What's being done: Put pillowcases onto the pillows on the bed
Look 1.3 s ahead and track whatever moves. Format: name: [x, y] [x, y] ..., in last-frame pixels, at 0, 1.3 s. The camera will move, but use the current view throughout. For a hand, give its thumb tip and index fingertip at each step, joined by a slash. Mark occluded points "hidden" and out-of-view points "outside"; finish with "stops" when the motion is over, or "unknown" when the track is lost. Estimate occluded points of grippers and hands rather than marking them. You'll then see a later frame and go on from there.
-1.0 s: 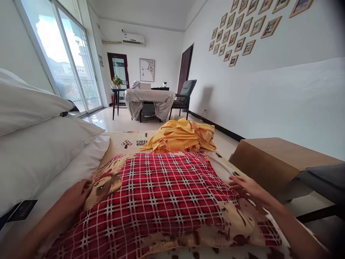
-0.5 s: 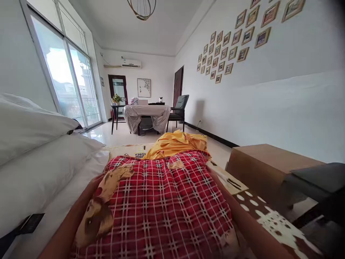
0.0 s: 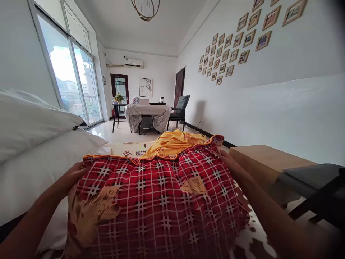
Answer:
red plaid pillow with puppy print: [156, 201] [157, 184]
left hand: [99, 166]/[101, 163] [110, 168]/[116, 155]
right hand: [208, 152]/[204, 152] [235, 144]/[232, 127]

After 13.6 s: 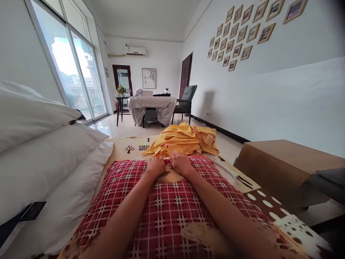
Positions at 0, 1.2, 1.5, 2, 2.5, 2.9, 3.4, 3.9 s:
left hand: [168, 164]/[163, 165] [130, 166]/[130, 171] [121, 175]/[122, 172] [119, 172]/[121, 172] unknown
right hand: [170, 157]/[169, 156] [202, 167]/[198, 165] [204, 168]/[201, 166] [220, 159]/[220, 156] [174, 198]/[169, 179] [183, 197]/[177, 179] [222, 204]/[216, 186] [237, 217]/[230, 194]

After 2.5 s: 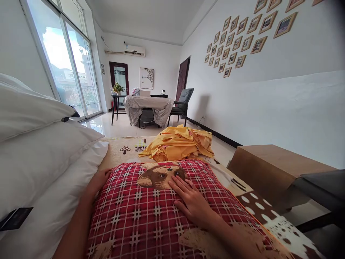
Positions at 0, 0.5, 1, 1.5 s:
right hand: [173, 201]/[168, 182] [182, 199]/[176, 181] [218, 206]/[214, 188] [235, 220]/[229, 197]

